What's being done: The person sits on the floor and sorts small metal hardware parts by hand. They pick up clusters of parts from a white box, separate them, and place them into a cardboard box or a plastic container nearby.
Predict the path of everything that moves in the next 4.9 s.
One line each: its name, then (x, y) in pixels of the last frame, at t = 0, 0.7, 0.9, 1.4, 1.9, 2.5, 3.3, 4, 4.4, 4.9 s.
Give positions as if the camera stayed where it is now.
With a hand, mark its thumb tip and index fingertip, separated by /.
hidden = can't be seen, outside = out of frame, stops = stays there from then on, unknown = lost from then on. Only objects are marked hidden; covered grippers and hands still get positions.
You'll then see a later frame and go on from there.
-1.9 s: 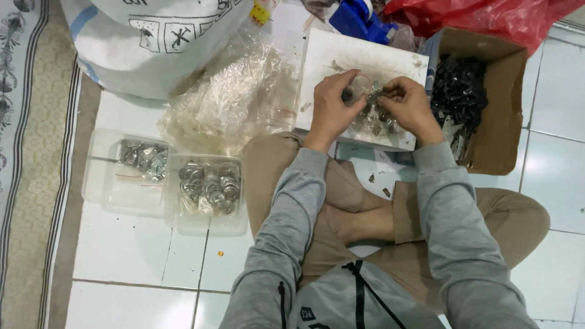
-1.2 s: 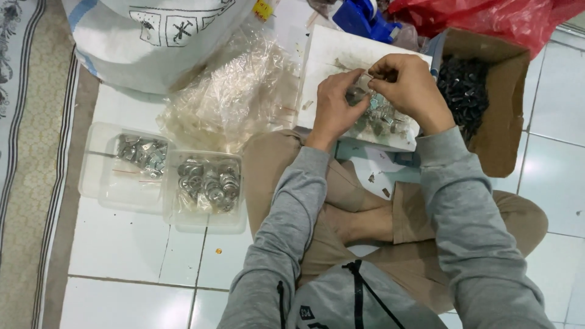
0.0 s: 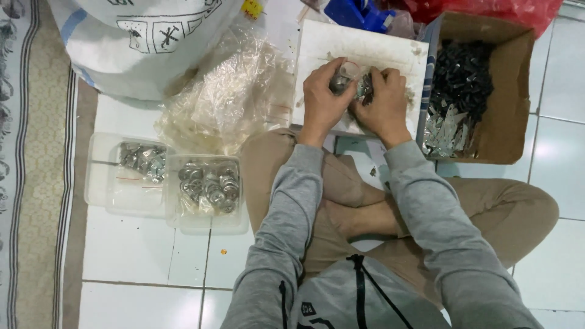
left hand: (354, 81)/(345, 58) (358, 84)/(347, 60) (357, 83)/(347, 60) (357, 87)/(347, 61) (356, 89)/(351, 63) (356, 84)/(348, 62) (358, 87)/(347, 58) (362, 93)/(355, 61) (367, 91)/(352, 64) (367, 91)/(355, 66)
right hand: (354, 96)/(370, 70) (370, 99)/(367, 81) (370, 93)/(369, 83) (383, 73)/(381, 71) (360, 68)/(362, 73) (388, 120)/(398, 96) (374, 101)/(377, 88) (377, 100)/(382, 99) (392, 81)/(393, 81) (375, 67)/(374, 67)

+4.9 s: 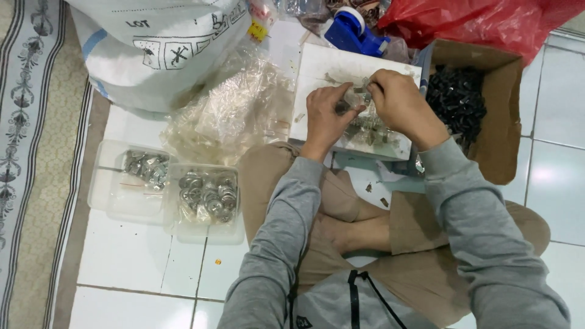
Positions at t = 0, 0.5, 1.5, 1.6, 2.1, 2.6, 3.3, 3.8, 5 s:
small clear plastic bag of metal parts: (347, 102) (347, 100) (343, 100) (344, 100) (342, 98) (342, 99) (342, 99) (344, 101) (338, 96)
left hand: (363, 108)/(352, 85) (360, 108)/(350, 85) (354, 109)/(347, 84) (355, 108)/(346, 84) (359, 97)/(344, 78) (360, 100)/(345, 82) (359, 103)/(347, 84) (353, 106)/(349, 86) (355, 93)/(342, 78)
right hand: (370, 87)/(369, 87) (369, 92)/(369, 100) (355, 89)/(356, 89) (357, 91)/(356, 89) (359, 114)/(358, 83) (364, 111)/(364, 101) (362, 112)/(367, 105) (353, 101)/(354, 91) (356, 94)/(356, 85)

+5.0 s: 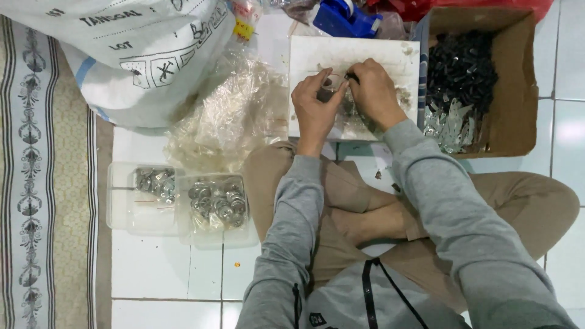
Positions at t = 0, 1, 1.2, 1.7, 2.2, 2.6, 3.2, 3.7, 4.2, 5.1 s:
small clear plastic bag of metal parts: (330, 88) (335, 89) (338, 87) (335, 87) (370, 103) (381, 117) (375, 106) stops
left hand: (347, 83)/(332, 69) (350, 85)/(337, 71) (349, 88)/(338, 72) (348, 83)/(336, 70) (360, 106)/(365, 84) (360, 112)/(364, 98) (351, 113)/(342, 99) (357, 108)/(357, 106) (353, 117)/(355, 123) (355, 103)/(349, 96)
right hand: (351, 81)/(350, 72) (367, 70)/(361, 66) (352, 77)/(342, 76) (388, 76)/(385, 69) (384, 117)/(386, 95) (373, 123)/(374, 103) (388, 97)/(402, 73) (374, 109)/(379, 99) (366, 127)/(374, 101) (382, 103)/(381, 102)

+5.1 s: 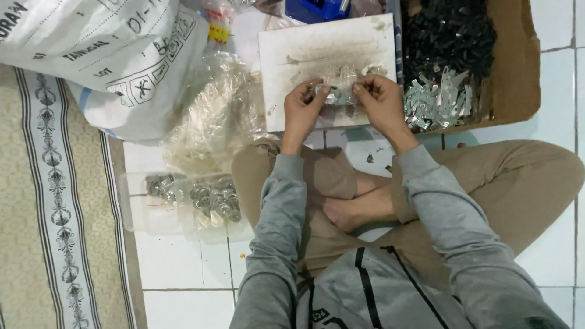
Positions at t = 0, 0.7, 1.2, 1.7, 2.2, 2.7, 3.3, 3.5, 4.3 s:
small clear plastic bag of metal parts: (338, 94) (336, 88) (335, 92) (337, 95) (300, 97) (177, 180) (162, 185) stops
left hand: (325, 90)/(321, 83) (334, 94)/(309, 71) (320, 87)/(310, 69) (339, 105)/(332, 77) (279, 110)/(278, 121) (143, 207)/(148, 204) (147, 201)/(130, 201) (209, 176)/(188, 165) (373, 120)/(375, 106)
right hand: (357, 85)/(356, 84) (361, 88)/(360, 73) (357, 84)/(354, 72) (345, 91)/(340, 87) (299, 119)/(295, 103) (164, 180)/(159, 167) (235, 130)/(230, 123) (330, 98)/(332, 82) (449, 97)/(456, 89)

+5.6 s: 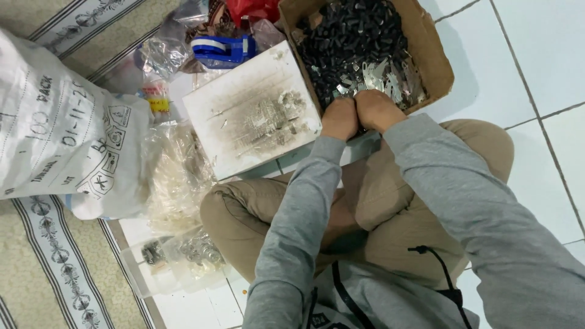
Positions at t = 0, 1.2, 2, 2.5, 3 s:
handful of flat silver metal brackets: hidden (354, 98) (258, 118) stops
left hand: (347, 110)/(350, 111) (351, 98)/(353, 93) (244, 125)/(241, 112) (342, 122)/(343, 109) (352, 112)/(357, 115)
right hand: (362, 103)/(362, 108) (357, 100)/(358, 98) (258, 110)/(254, 111) (370, 104)/(373, 98) (372, 117)/(365, 113)

